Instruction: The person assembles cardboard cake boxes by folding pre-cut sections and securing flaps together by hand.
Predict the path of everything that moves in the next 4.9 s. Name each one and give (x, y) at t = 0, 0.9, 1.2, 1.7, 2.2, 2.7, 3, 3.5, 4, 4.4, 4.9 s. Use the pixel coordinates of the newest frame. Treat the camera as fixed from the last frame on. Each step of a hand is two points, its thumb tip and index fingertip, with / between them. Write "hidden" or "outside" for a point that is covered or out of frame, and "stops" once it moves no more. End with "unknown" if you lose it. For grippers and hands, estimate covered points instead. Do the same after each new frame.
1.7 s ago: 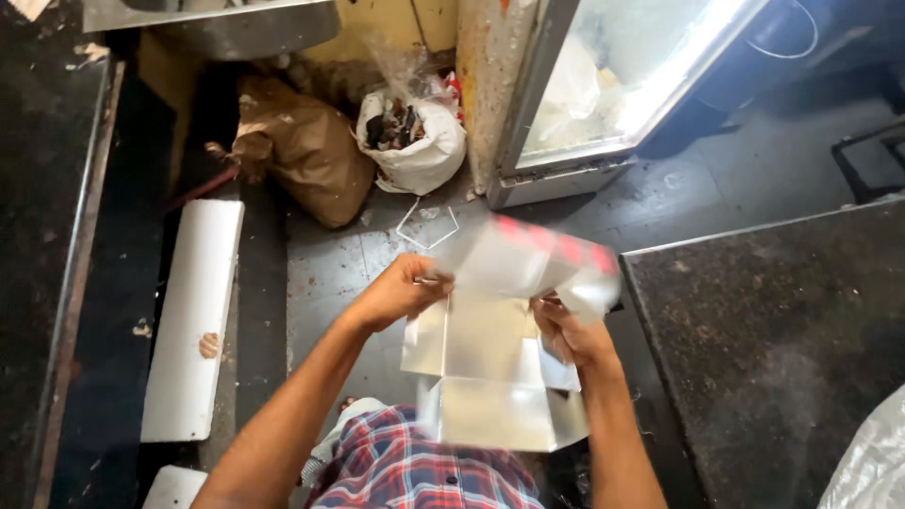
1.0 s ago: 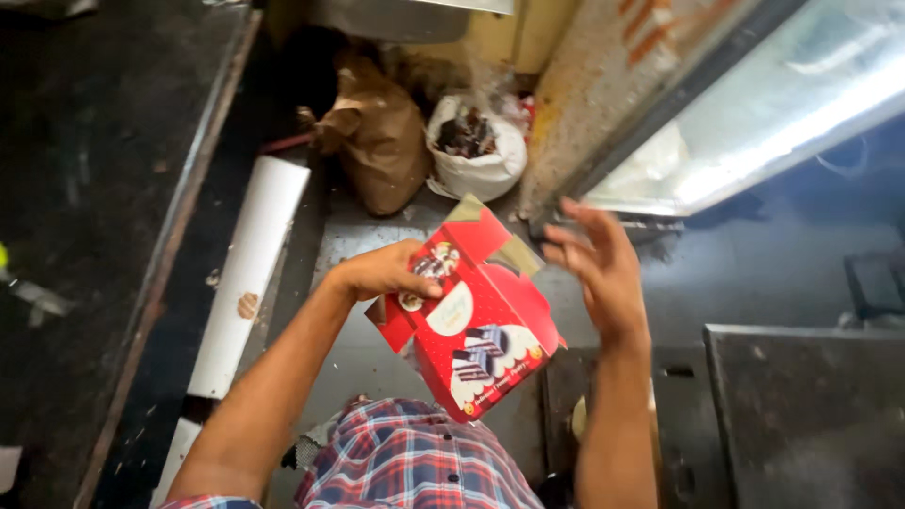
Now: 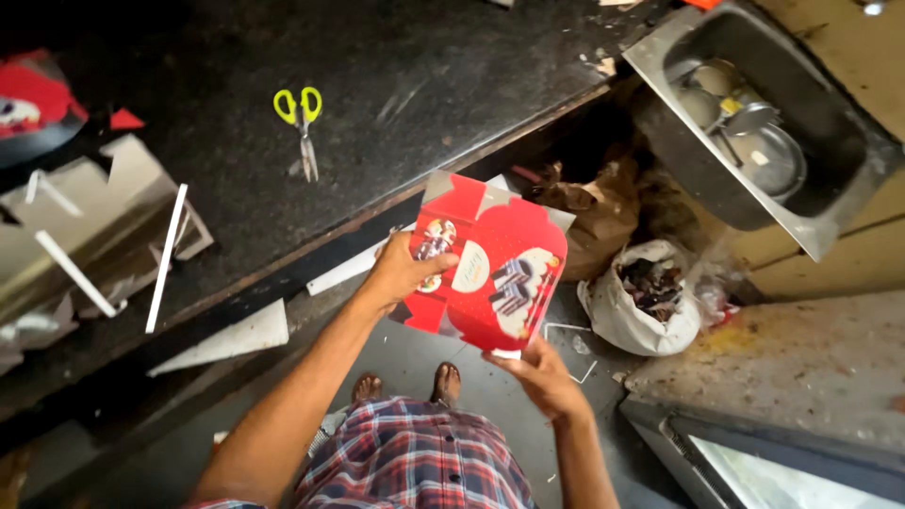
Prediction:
red printed cake box blank: (481, 269) (206, 293) outside outside outside outside outside outside outside outside outside
red printed cake box blank: (31, 106) (31, 106) (31, 106) (31, 106) outside (62, 124) (73, 124) (48, 94) hidden hidden hidden
silver-lined red cake box blank: (78, 240) (78, 240) (78, 240) (78, 240) (78, 240) (78, 240) (78, 240) (78, 240) (78, 240) (78, 240) (59, 309)
left hand: (455, 264)/(456, 248) (174, 327)/(170, 294) outside outside outside outside outside outside outside outside outside
right hand: (503, 364)/(505, 323) (335, 263)/(338, 256) (131, 184)/(134, 178) outside outside (23, 188)/outside outside outside outside outside outside

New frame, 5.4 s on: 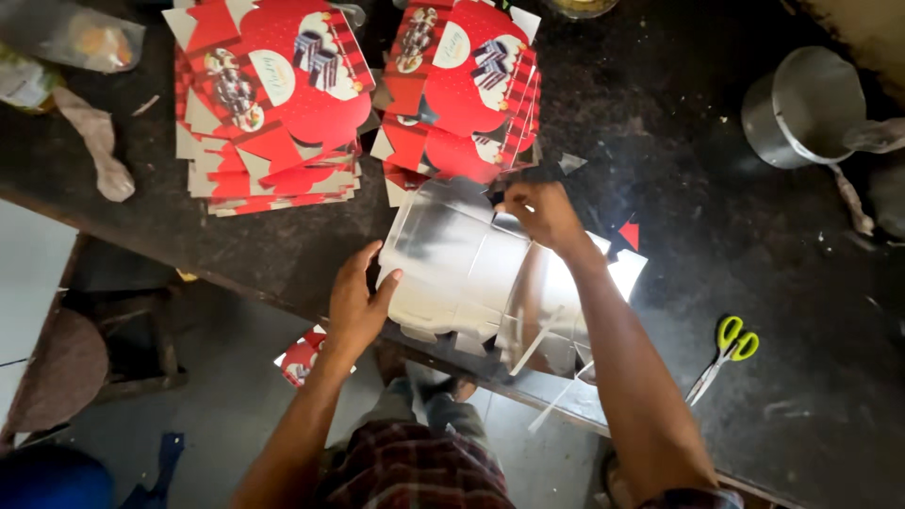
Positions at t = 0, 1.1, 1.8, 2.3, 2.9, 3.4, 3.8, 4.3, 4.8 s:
silver-lined red cake box blank: (488, 280) (613, 454) outside outside outside outside outside outside outside
left hand: (397, 273)/(375, 243) (644, 441)/(631, 441) outside outside outside outside outside outside outside
right hand: (499, 208)/(506, 203) outside outside outside outside outside outside outside outside

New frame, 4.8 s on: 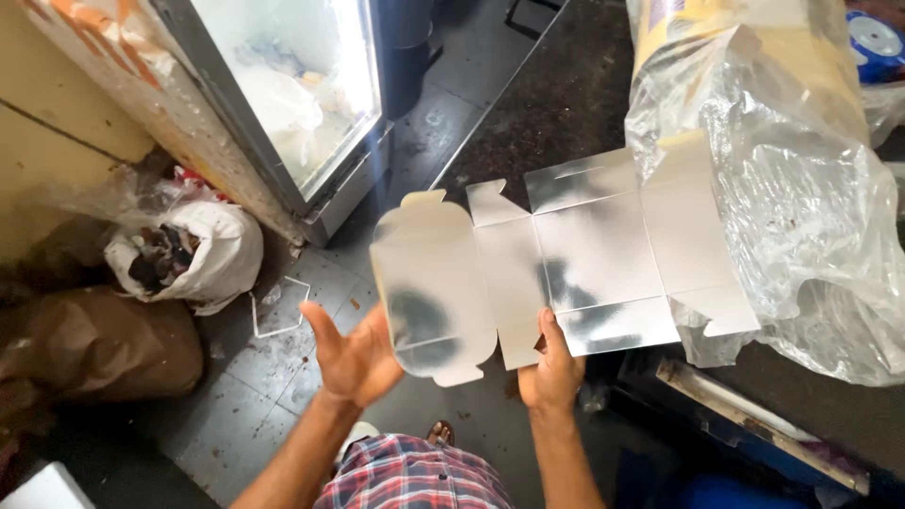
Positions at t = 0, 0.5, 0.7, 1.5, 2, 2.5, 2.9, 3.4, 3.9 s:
silver-lined red cake box blank: (559, 262) (416, 314) (510, 299) (479, 326) (489, 363) (513, 394) (485, 334) (495, 301) (543, 356)
left hand: (304, 312)/(422, 285) (429, 272)/(475, 272) (438, 285)/(464, 287) (421, 351)/(456, 343) (364, 287)/(429, 305) (457, 316)/(497, 338) (460, 258)/(502, 279) (508, 339)/(534, 374) (581, 344)/(601, 382)
right hand: (549, 321)/(553, 311) (487, 341)/(493, 303) (519, 334)/(521, 314) (524, 393)/(518, 382) (546, 427)/(541, 426) (509, 450)/(512, 438) (609, 426)/(622, 410) (575, 369)/(590, 346) (656, 465)/(745, 479)

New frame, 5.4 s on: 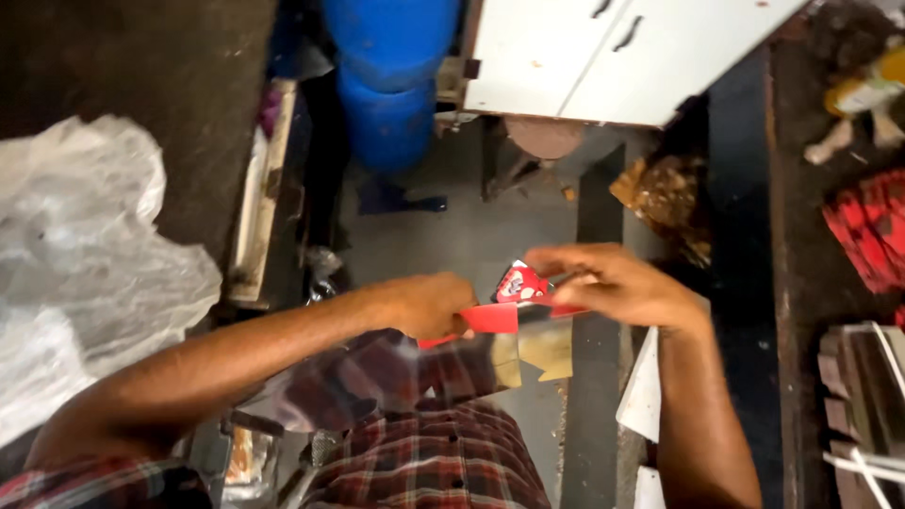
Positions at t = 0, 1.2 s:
silver-lined red cake box blank: (431, 361) (573, 276)
left hand: (469, 336)/(454, 329) (535, 257)/(532, 253)
right hand: (561, 292)/(535, 268) (656, 238)/(653, 246)

